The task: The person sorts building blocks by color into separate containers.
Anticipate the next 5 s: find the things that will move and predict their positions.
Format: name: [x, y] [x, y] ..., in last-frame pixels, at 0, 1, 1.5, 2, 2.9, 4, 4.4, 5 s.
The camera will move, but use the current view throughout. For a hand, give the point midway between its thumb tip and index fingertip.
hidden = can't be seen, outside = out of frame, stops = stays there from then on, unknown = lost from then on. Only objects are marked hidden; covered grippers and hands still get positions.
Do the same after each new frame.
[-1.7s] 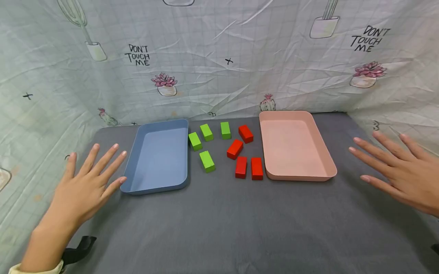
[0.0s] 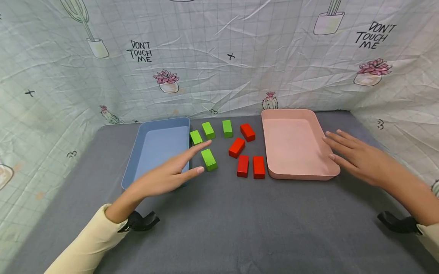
left hand: [206, 156] [229, 158] [238, 163] [242, 165] [245, 164] [237, 162] [239, 160] [241, 156]

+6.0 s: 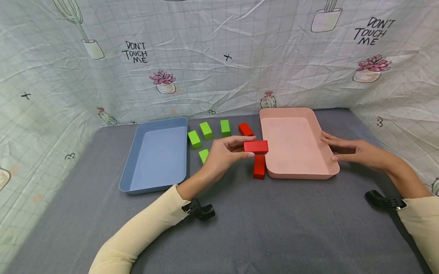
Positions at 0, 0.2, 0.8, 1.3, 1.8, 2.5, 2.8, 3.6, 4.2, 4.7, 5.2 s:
red rectangular block: [256, 147] [260, 146] [273, 148] [276, 145] [278, 141] [279, 133] [280, 132] [283, 132] [286, 133] [290, 135] [291, 136]
left hand: [253, 146] [256, 144] [269, 146] [272, 144] [274, 138] [276, 129] [277, 129] [279, 130] [283, 131] [286, 132] [289, 133]

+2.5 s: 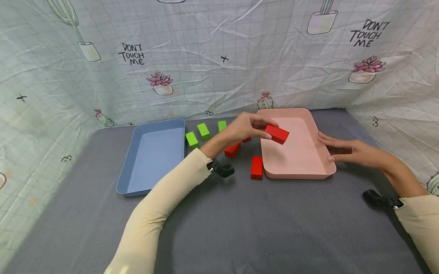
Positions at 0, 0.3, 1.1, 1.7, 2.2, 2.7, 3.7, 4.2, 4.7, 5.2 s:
red rectangular block: [276, 134] [278, 133] [280, 133] [283, 134] [287, 136] [289, 137] [299, 141] [302, 148] [304, 156] [303, 157]
left hand: [273, 131] [274, 130] [277, 131] [280, 132] [284, 133] [286, 134] [297, 137] [300, 145] [303, 152] [303, 155]

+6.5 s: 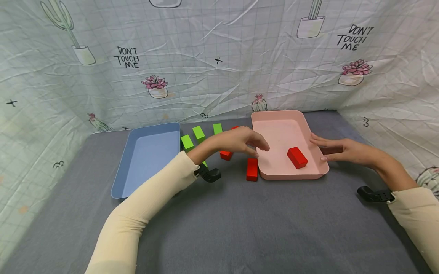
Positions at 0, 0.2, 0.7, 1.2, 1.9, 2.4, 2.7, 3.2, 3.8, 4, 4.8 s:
red rectangular block: [252, 170] [252, 170] [252, 170] [252, 170] [252, 171] [251, 173] [250, 172] [249, 170] [249, 167] [250, 165] [254, 161]
left hand: [261, 154] [257, 156] [248, 159] [247, 160] [249, 167] [246, 169] [244, 169] [244, 167] [245, 164] [245, 163] [250, 157]

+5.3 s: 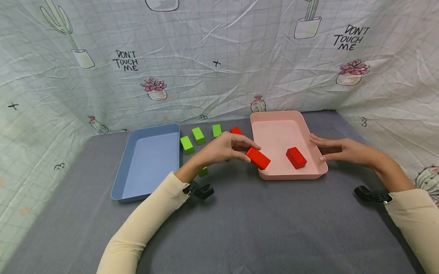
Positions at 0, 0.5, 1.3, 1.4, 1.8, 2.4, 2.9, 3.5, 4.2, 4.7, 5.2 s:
red rectangular block: [258, 158] [260, 155] [263, 151] [264, 151] [266, 147] [271, 145] stops
left hand: [253, 155] [255, 152] [258, 148] [259, 147] [261, 145] [267, 142] [268, 143] unknown

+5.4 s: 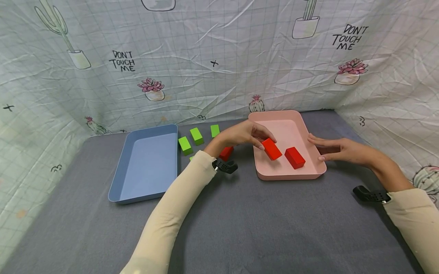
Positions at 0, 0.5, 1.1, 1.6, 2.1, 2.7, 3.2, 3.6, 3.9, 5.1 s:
left hand: [268, 145] [270, 147] [272, 149] [273, 151] [276, 151] [277, 148] [276, 146] [276, 145] [277, 144] [235, 129]

